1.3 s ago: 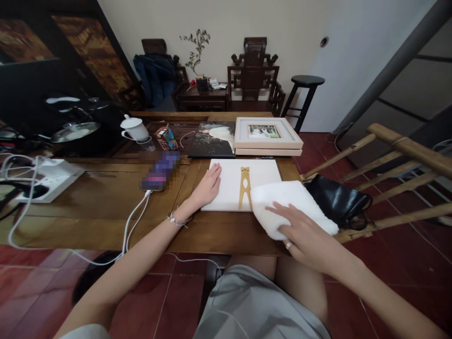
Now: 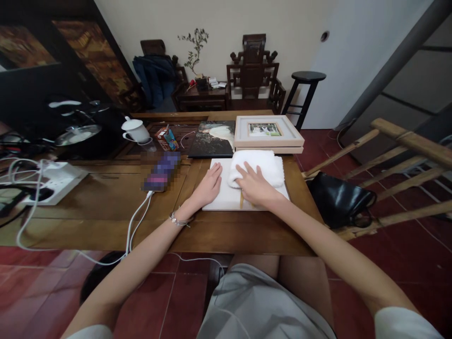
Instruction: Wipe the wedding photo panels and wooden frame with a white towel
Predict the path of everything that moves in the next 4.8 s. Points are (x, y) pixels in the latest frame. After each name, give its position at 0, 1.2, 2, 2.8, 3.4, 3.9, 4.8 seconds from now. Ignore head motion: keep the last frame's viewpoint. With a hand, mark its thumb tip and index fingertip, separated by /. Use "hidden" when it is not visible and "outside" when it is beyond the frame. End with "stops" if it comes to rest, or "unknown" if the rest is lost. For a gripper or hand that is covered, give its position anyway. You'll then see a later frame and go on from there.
folded white towel: (257, 169) (252, 169) (251, 178) (254, 201) (241, 174) (250, 191) (250, 159)
left hand: (221, 177)/(223, 168) (221, 177)/(224, 167) (221, 177)/(224, 167) (221, 178)/(225, 167) (213, 165)/(218, 157) (218, 168)/(223, 164) (226, 181)/(229, 172)
right hand: (246, 187)/(237, 184) (241, 188)/(232, 184) (240, 197)/(230, 194) (241, 230)/(231, 228) (232, 195)/(223, 193) (245, 214)/(234, 216) (242, 162)/(238, 168)

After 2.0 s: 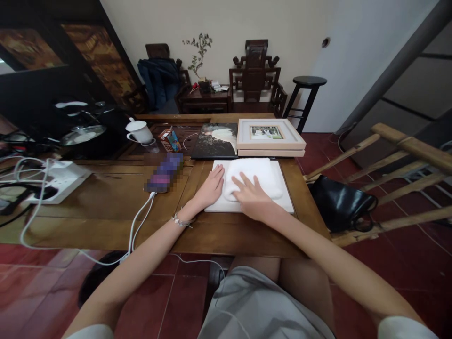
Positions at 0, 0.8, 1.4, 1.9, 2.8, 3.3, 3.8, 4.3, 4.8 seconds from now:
folded white towel: (253, 180) (255, 203) (243, 176) (252, 193) (252, 162) (292, 197) (282, 178) (287, 193) (281, 176)
left hand: (223, 179)/(226, 169) (222, 179)/(226, 169) (215, 166)/(220, 159) (220, 170)/(225, 166) (227, 183)/(231, 173) stops
right hand: (242, 198)/(232, 196) (243, 232)/(233, 229) (233, 196)/(224, 194) (247, 216)/(236, 218) (244, 164)/(240, 170) (293, 222)/(276, 222) (281, 199)/(268, 198) (286, 221)/(273, 221) (281, 196)/(268, 196)

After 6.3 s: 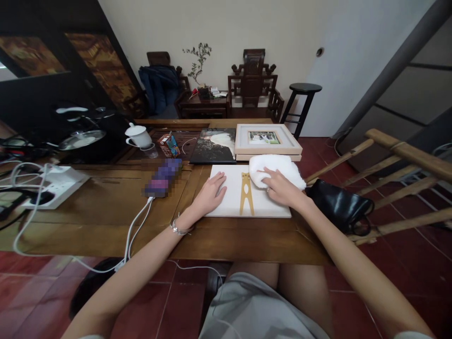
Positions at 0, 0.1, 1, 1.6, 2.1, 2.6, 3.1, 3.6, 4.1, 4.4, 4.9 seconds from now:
folded white towel: (275, 172) (276, 175) (276, 175) (287, 203) (281, 189) (254, 186) (257, 203) (254, 175) (258, 215) (258, 188) (241, 182)
right hand: (273, 189)/(260, 186) (274, 193)/(262, 192) (273, 190)/(262, 189) (287, 231)/(273, 233) (276, 208)/(262, 205) (244, 208)/(235, 205) (245, 229)/(236, 227) (244, 194)/(234, 188) (246, 246)/(237, 241) (250, 208)/(238, 206) (234, 205)/(224, 206)

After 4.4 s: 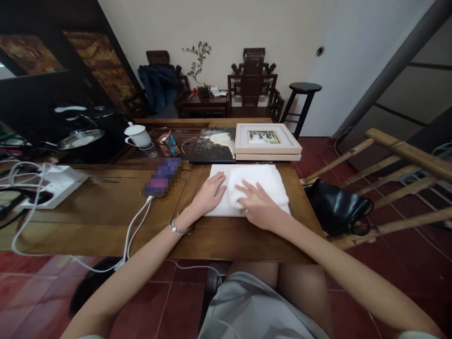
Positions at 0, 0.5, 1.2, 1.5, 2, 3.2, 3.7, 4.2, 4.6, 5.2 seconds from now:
folded white towel: (257, 187) (241, 182) (257, 178) (236, 168) (272, 169) (276, 180) (285, 202) (275, 174) (289, 209) (274, 170)
left hand: (225, 187)/(227, 177) (215, 174)/(222, 165) (224, 184)/(229, 179) (222, 186)/(228, 185) (224, 186)/(229, 180) stops
right hand: (249, 208)/(237, 205) (233, 205)/(223, 205) (249, 191)/(240, 193) (230, 178)/(224, 182) (270, 173)/(263, 178) (272, 201)/(262, 199) (284, 230)/(272, 231) (272, 194)/(261, 193) (292, 238)/(274, 239) (271, 182)/(263, 184)

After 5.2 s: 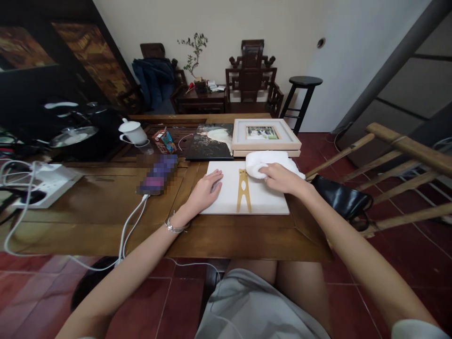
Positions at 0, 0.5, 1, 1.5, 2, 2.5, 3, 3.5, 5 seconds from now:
folded white towel: (273, 167) (287, 202) (270, 170) (258, 207) (250, 171) (253, 205) (246, 168) (241, 208) (285, 197)
left hand: (221, 183)/(226, 177) (221, 183)/(227, 177) (221, 183)/(225, 175) (221, 183)/(224, 173) (221, 183)/(224, 173) (219, 184)/(224, 174) (216, 175)/(219, 168) (207, 168)/(215, 163) (221, 187)/(222, 176)
right hand: (269, 178)/(261, 181) (291, 229)/(276, 232) (262, 184)/(251, 182) (245, 237)/(235, 233) (242, 189)/(229, 184) (241, 233)/(232, 231) (235, 185)/(225, 181) (228, 233)/(222, 236) (286, 223)/(273, 225)

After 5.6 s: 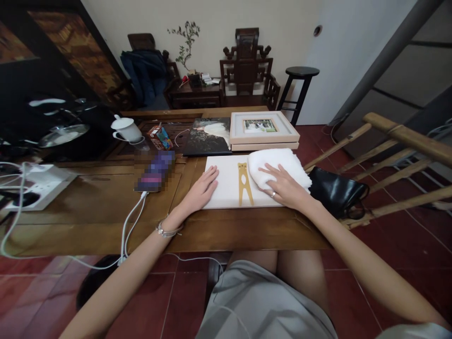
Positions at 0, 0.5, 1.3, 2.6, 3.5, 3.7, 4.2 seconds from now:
folded white towel: (278, 171) (284, 188) (288, 198) (277, 174) (255, 179) (250, 166) (255, 199)
right hand: (267, 190)/(267, 192) (280, 212)/(279, 217) (284, 223)/(282, 229) (272, 193)/(258, 191) (246, 198)/(233, 196) (242, 184)/(230, 181) (244, 226)/(232, 225)

